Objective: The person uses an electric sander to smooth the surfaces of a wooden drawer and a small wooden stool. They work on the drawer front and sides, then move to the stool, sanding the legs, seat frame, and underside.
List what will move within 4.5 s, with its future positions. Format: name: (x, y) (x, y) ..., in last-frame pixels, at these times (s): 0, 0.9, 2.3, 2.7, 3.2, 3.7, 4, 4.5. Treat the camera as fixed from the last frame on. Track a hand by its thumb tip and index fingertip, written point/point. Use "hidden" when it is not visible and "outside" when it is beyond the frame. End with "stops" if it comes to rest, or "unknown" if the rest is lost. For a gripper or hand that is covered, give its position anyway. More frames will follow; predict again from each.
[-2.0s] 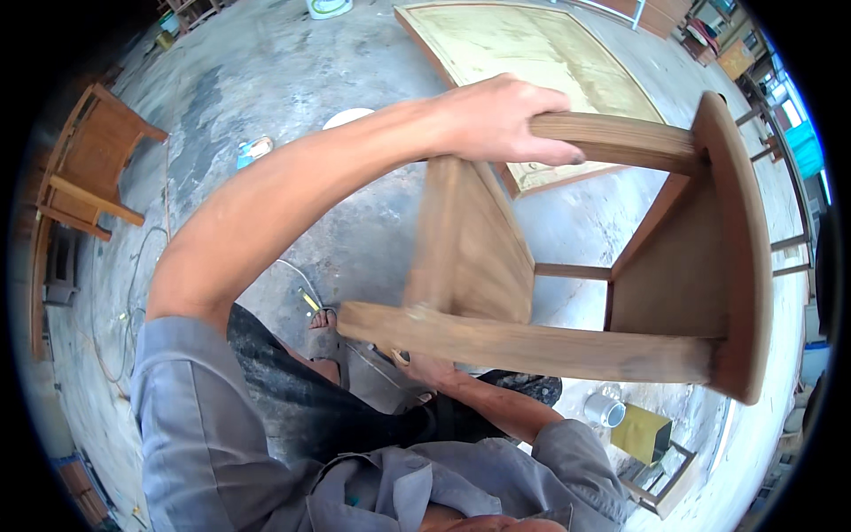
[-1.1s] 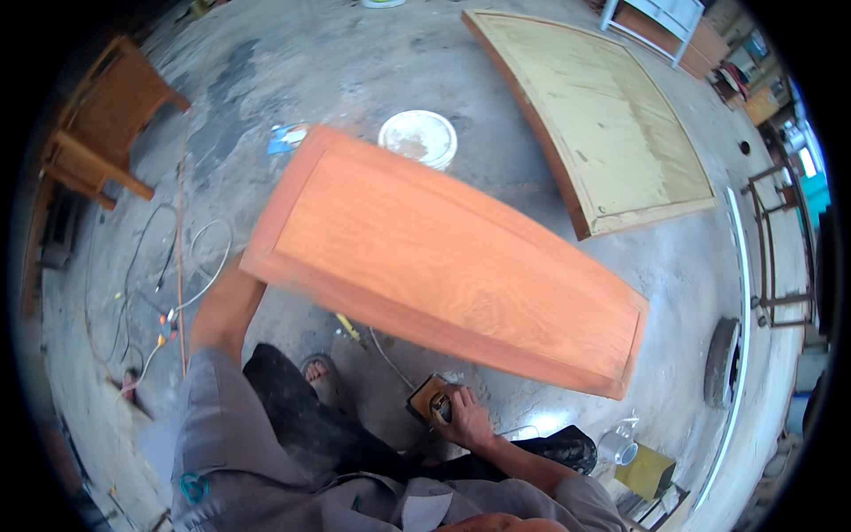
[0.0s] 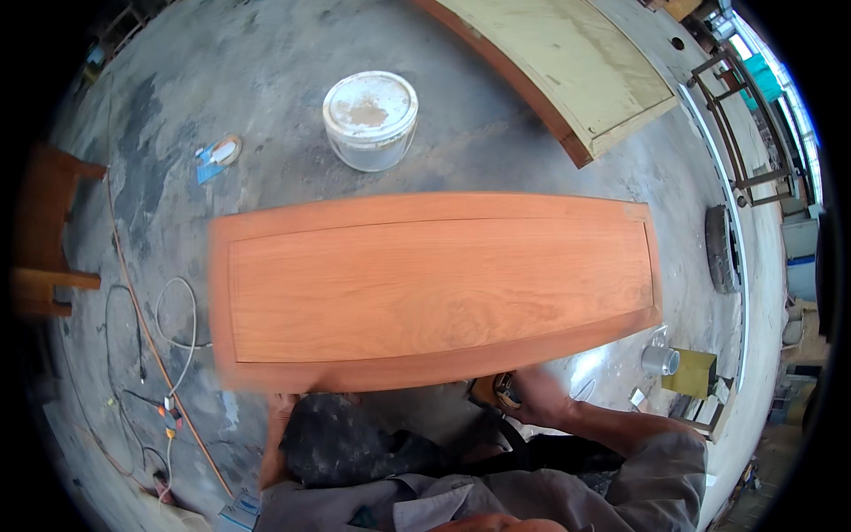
small wooden stool with lower shelf: (436, 290) (393, 254) (409, 258) stops
yellow and black electric palm sander: (497, 391) (499, 382) (553, 181) (552, 188) (553, 178) (555, 183) (547, 211) (544, 225)
left hand: (273, 366)/(262, 348) (208, 182)/(220, 220) (181, 192)/(190, 219) (182, 192)/(187, 213) (186, 188)/(191, 215) (179, 190)/(184, 212) (180, 191)/(182, 213) (173, 193)/(164, 202)
right hand: (502, 406)/(502, 369) (506, 399)/(508, 361) (560, 213)/(570, 177) (575, 214)/(572, 194) (570, 204)/(572, 182) (576, 213)/(576, 194) (570, 234)/(567, 205) (570, 245)/(564, 217)

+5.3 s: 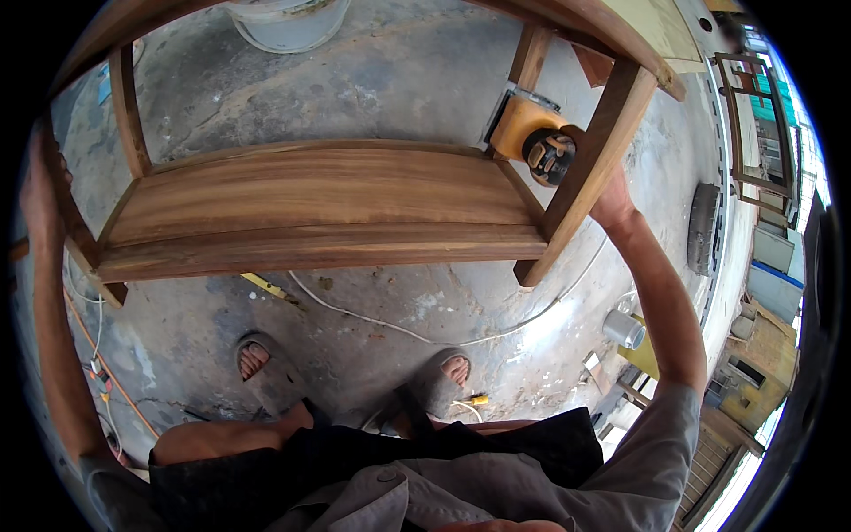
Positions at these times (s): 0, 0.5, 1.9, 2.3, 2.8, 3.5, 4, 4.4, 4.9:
small wooden stool with lower shelf: (326, 170) (324, 170) (225, 181) (163, 204) (161, 199) (154, 226) (149, 241) (153, 241) (149, 226)
yellow and black electric palm sander: (532, 134) (534, 136) (212, 119) (122, 105) (111, 112) (124, 157) (127, 159) (128, 161) (119, 147)
right hand: (560, 169)/(561, 131) (562, 173)/(566, 151) (283, 148)/(231, 50) (150, 103)/(134, 74) (136, 104)/(120, 78) (149, 151)/(128, 134) (146, 165)/(128, 146) (156, 165)/(134, 144) (140, 143)/(120, 127)

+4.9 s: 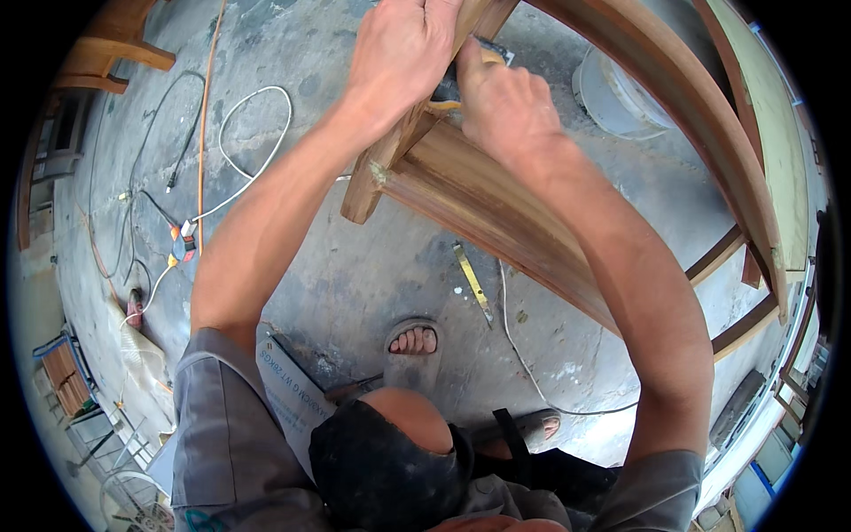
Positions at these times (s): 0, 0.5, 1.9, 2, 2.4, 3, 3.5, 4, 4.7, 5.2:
small wooden stool with lower shelf: (512, 199) (503, 216) (577, 223) (579, 223) (584, 226) (572, 220) (578, 220) (577, 216) (577, 222) (572, 223)
yellow and black electric palm sander: (459, 77) (459, 104) (725, 373) (730, 374) (760, 346) (666, 404) (742, 362) (745, 361) (692, 396) (762, 343)
left hand: outside/(444, 19) outside/(449, 17) (423, 7)/(402, 14) (424, 7)/(403, 14) (427, 7)/(405, 20) outside/(384, 17) outside/(389, 17) (416, 3)/(392, 17) (424, 6)/(397, 11) (412, 6)/(390, 9)
right hand: (486, 97)/(478, 64) (499, 131)/(490, 93) (710, 385)/(744, 398) (722, 381)/(757, 389) (759, 357)/(776, 359) (655, 413)/(690, 414) (739, 371)/(760, 367) (741, 367)/(773, 367) (679, 407)/(718, 399) (754, 352)/(788, 345)

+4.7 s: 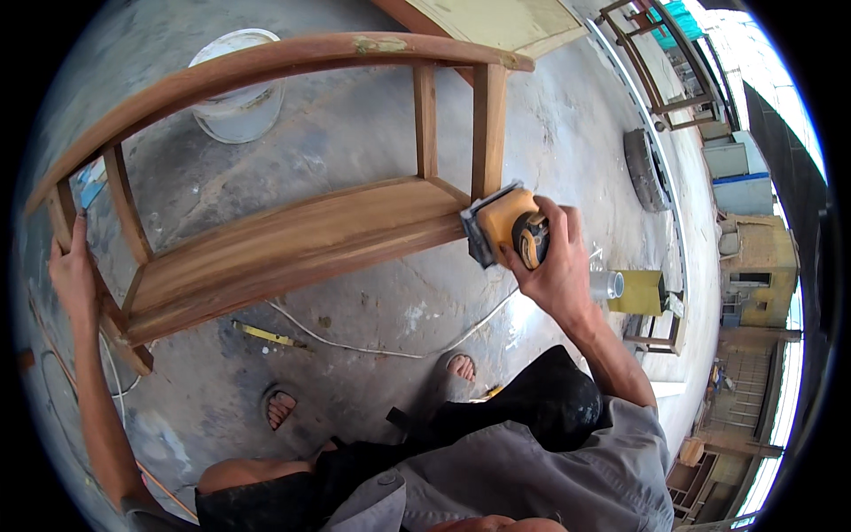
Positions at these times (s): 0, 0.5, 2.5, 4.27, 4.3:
small wooden stool with lower shelf: (293, 219) (297, 223) (304, 221) (230, 217) (240, 212)
yellow and black electric palm sander: (508, 227) (507, 108) (508, 266) (486, 260) (482, 252)
left hand: (79, 220)/(79, 229) (79, 221)/(78, 229) (68, 214)/(62, 225) (39, 212)/(31, 235) (39, 212)/(31, 235)
right hand: (511, 247)/(538, 199) (515, 124)/(537, 71) (507, 291)/(537, 259) (495, 278)/(500, 250) (489, 272)/(495, 243)

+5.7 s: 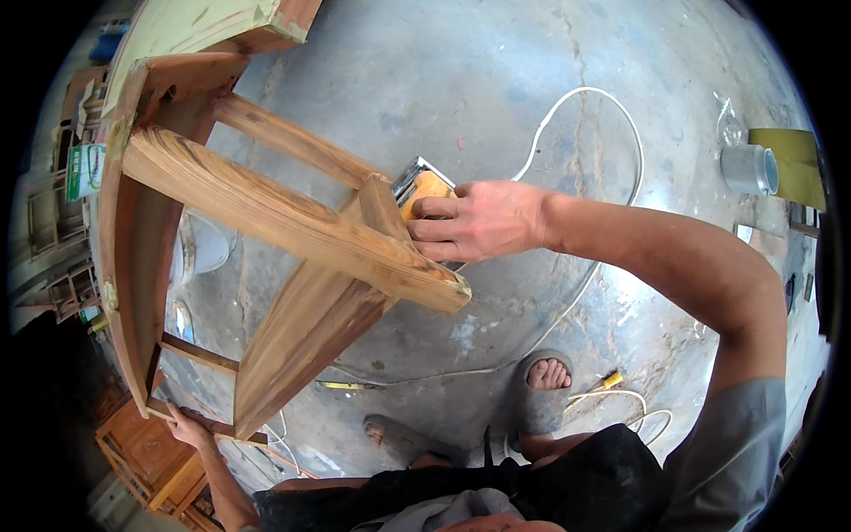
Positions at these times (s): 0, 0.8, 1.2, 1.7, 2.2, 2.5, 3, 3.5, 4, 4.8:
small wooden stool with lower shelf: (286, 286) (258, 377) (241, 402) (253, 378) (261, 382) (261, 382) (259, 381) (257, 387) (257, 386) (251, 365)
yellow and black electric palm sander: (423, 197) (503, 298) (321, 409) (306, 402) (284, 403) (282, 394) (275, 394) (276, 390) (280, 383) (266, 451)
left hand: (168, 403)/(179, 408) (171, 389)/(183, 393) (175, 404)/(182, 387) (303, 384)/(287, 375) (359, 431)/(359, 423) (226, 438)/(226, 424) (194, 405)/(197, 391) (196, 411)/(205, 400) (195, 410)/(201, 399) (185, 390)/(190, 376)
right hand: (455, 231)/(420, 237) (538, 315)/(503, 290) (352, 407)/(306, 410) (327, 401)/(283, 399) (293, 393)/(263, 404) (290, 386)/(262, 395) (286, 390)/(263, 398) (288, 387)/(264, 394) (270, 377)/(257, 379) (288, 455)/(233, 451)

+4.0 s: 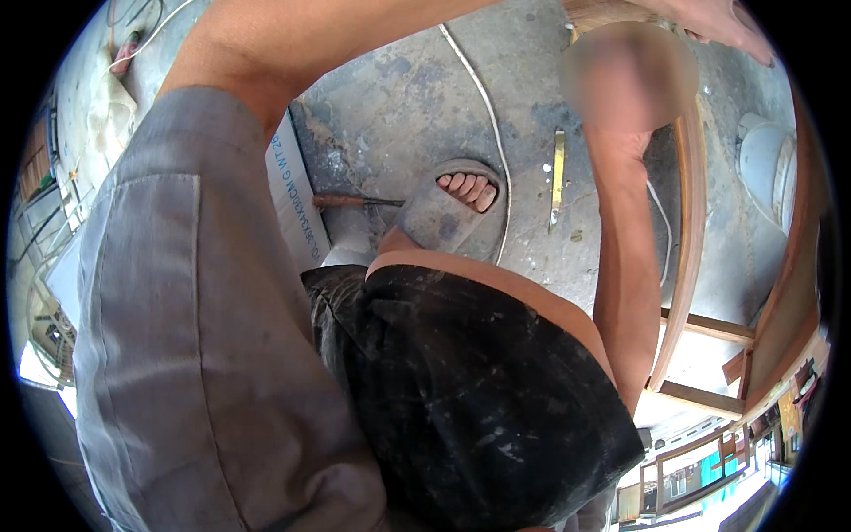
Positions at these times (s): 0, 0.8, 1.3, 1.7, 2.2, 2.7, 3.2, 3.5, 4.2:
small wooden stool with lower shelf: (694, 193) (704, 181) (759, 187) (707, 226) (708, 259) (709, 215) (687, 223) (684, 224) (688, 231)
yellow and black electric palm sander: (601, 60) (681, 310) (716, 98) (693, 332) (722, 203) (709, 291) (678, 358) (659, 389) (649, 379)
right hand: (621, 58)/(633, 39) (653, 340)/(731, 320) unknown

